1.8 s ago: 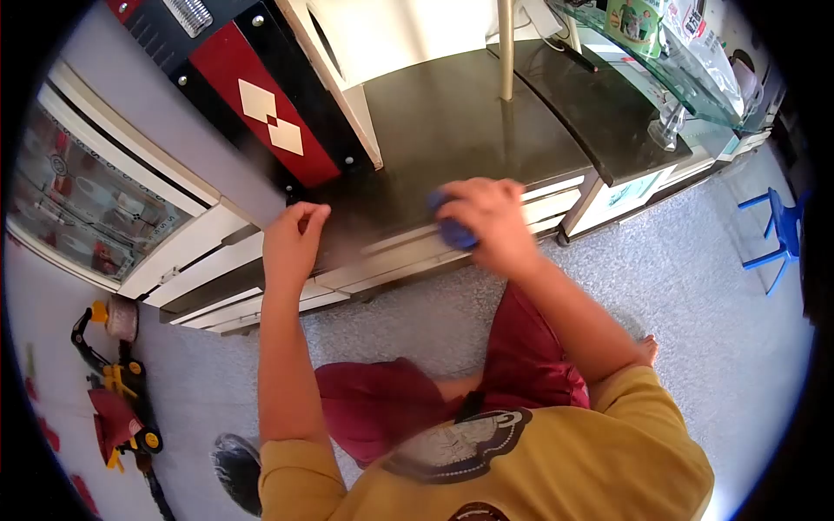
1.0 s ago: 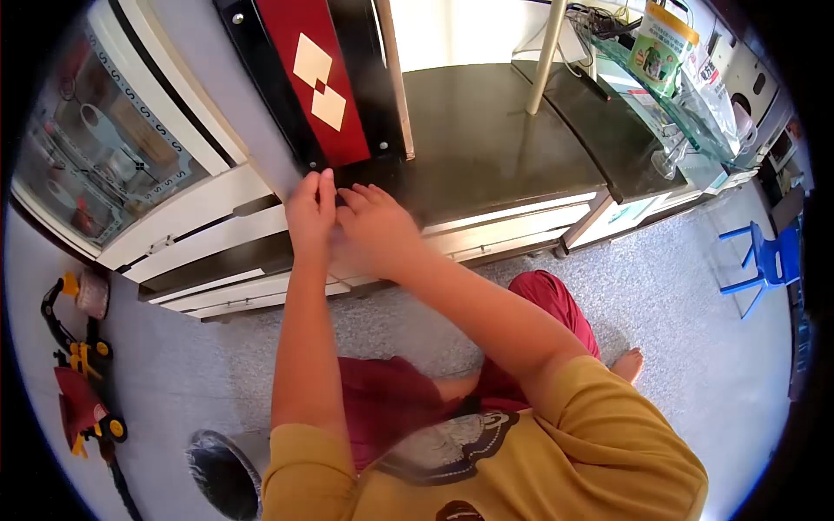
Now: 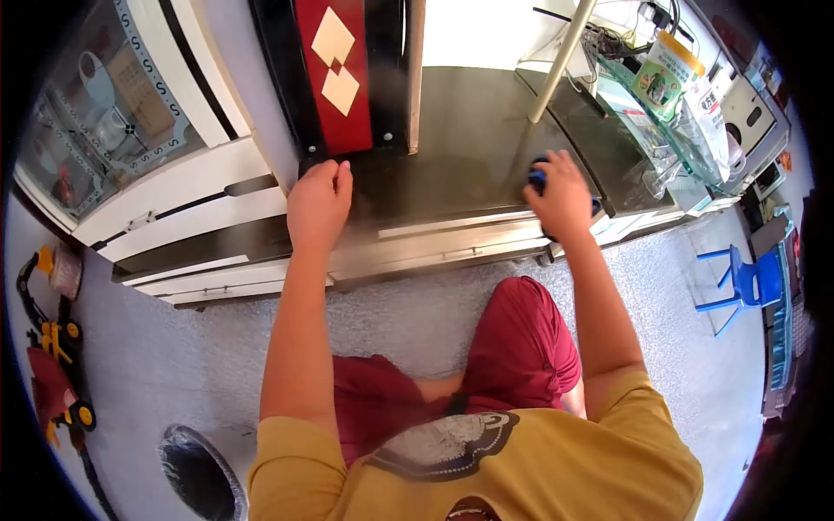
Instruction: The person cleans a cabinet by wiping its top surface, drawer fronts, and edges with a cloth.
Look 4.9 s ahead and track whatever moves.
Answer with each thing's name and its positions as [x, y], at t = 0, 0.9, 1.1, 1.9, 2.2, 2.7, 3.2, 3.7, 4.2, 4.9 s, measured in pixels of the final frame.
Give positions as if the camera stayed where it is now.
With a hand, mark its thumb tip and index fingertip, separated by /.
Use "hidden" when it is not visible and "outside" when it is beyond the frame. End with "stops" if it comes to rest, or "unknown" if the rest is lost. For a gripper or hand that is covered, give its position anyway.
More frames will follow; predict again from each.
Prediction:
blue and dark gray cloth: [543, 189] [517, 187] [566, 185] [358, 211] [419, 198] [580, 186] [465, 189] [412, 194] [573, 183] [395, 197]
right hand: [530, 187]/[540, 166] [510, 189]/[515, 171] [559, 181]/[562, 168] [354, 229]/[362, 196] [415, 216]/[421, 182] [574, 185]/[578, 166] [456, 202]/[463, 172] [408, 211]/[412, 179] [569, 179]/[570, 163] [390, 215]/[396, 183]

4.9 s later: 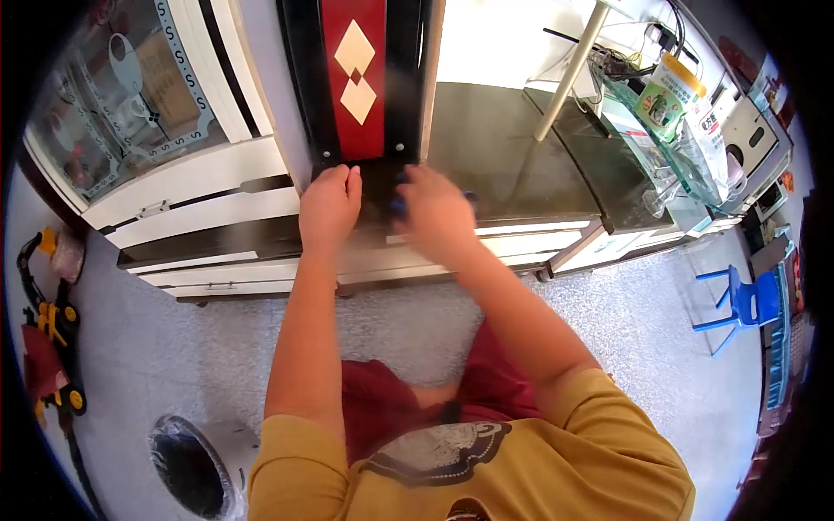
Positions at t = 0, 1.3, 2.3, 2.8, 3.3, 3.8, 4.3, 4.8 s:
blue and dark gray cloth: [404, 204] [565, 191] [527, 197] [574, 200] [373, 207] [496, 203] [573, 202] [374, 208]
right hand: [398, 222]/[405, 191] [557, 188]/[564, 171] [525, 199]/[528, 178] [568, 198]/[575, 180] [369, 230]/[375, 194] [489, 214]/[495, 186] [568, 199]/[574, 180] [367, 227]/[381, 191]

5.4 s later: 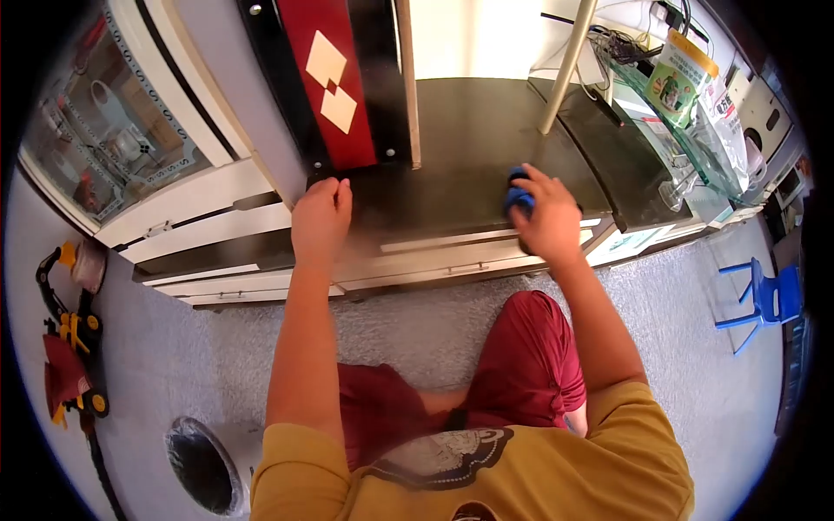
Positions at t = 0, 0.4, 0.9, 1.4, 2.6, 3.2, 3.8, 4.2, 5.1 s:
blue and dark gray cloth: [520, 201] [590, 197] [424, 212] [443, 205] [362, 213] [554, 200] [472, 203] [353, 227] [479, 129]
right hand: [517, 207]/[520, 182] [586, 192]/[591, 174] [417, 225]/[426, 192] [439, 220]/[444, 189] [352, 241]/[357, 206] [549, 204]/[554, 180] [466, 215]/[471, 186] [349, 241]/[352, 208] [474, 129]/[483, 117]

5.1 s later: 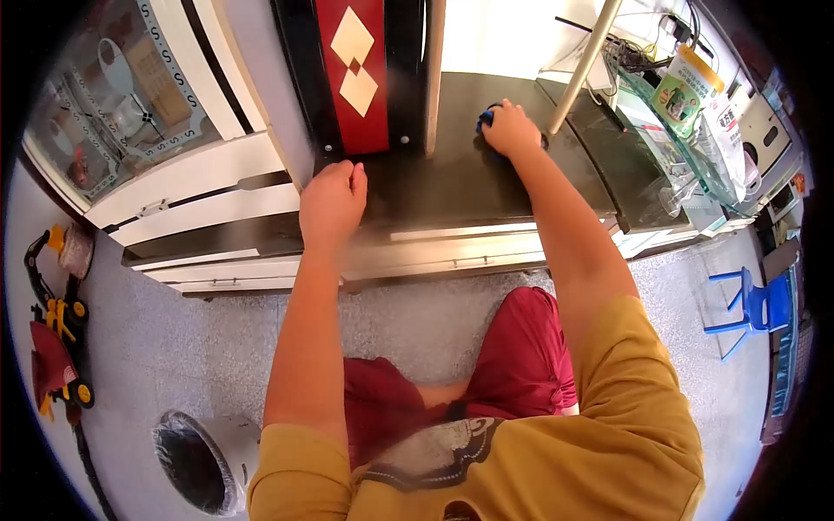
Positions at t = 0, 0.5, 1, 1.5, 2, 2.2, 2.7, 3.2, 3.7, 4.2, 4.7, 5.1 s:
blue and dark gray cloth: [490, 124] [502, 220] [510, 137] [449, 150] [552, 189] [522, 183] [514, 194] [577, 206] [394, 214] [483, 226] [593, 213] [414, 219]
right hand: [485, 124]/[494, 112] [500, 221]/[489, 190] [506, 136]/[509, 122] [448, 161]/[445, 141] [546, 184]/[549, 165] [516, 188]/[523, 166] [513, 197]/[518, 173] [570, 210]/[587, 187] [366, 226]/[367, 201] [489, 222]/[482, 208] [598, 221]/[600, 197] [380, 239]/[378, 217]

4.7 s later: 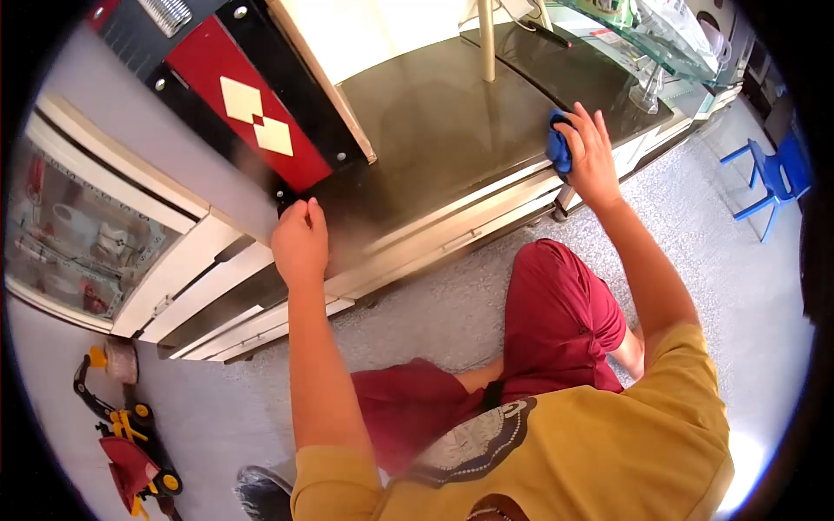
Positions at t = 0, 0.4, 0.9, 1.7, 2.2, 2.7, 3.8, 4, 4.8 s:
blue and dark gray cloth: [559, 145] [370, 228] [429, 214] [434, 248] [406, 258] [509, 204] [379, 270] [376, 273] [542, 196]
right hand: [568, 151]/[558, 125] [347, 259]/[336, 241] [433, 212]/[416, 199] [444, 260]/[430, 234] [418, 267]/[406, 251] [513, 220]/[509, 190] [388, 273]/[381, 263] [386, 274]/[380, 261] [551, 195]/[543, 173]

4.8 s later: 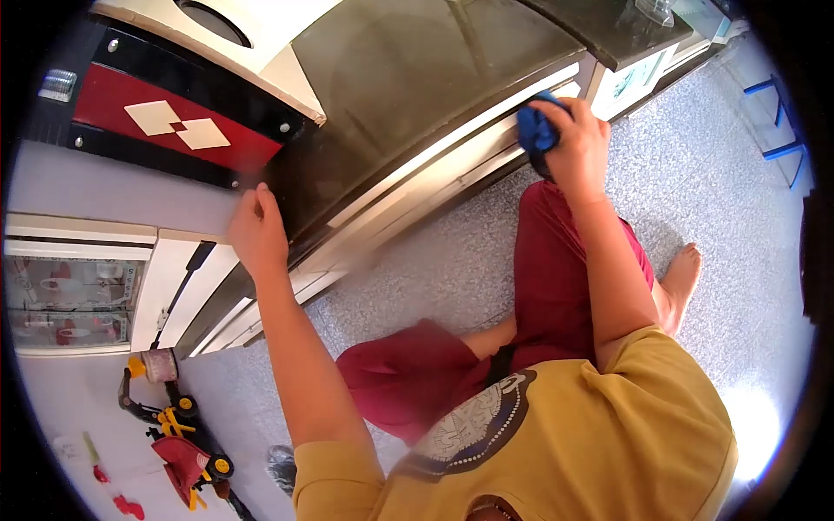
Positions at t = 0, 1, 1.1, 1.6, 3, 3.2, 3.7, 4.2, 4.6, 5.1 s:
blue and dark gray cloth: [538, 130] [330, 262] [314, 266] [429, 204] [389, 252] [418, 240] [450, 87] [302, 208] [409, 144] [491, 86]
left hand: [263, 186]/[265, 207] [261, 187]/[263, 209] [261, 189]/[264, 209] [261, 188]/[263, 210] [263, 187]/[265, 210] [262, 186]/[264, 210] [261, 188]/[265, 210] [238, 189]/[259, 200] [251, 187]/[266, 206] [234, 193]/[258, 210]
right hand: [551, 128]/[535, 102] [346, 264]/[330, 255] [319, 278]/[313, 268] [449, 199]/[418, 180] [398, 223]/[405, 214] [421, 211]/[422, 200] [457, 101]/[445, 58] [283, 237]/[271, 218] [425, 137]/[395, 123] [493, 101]/[478, 58]

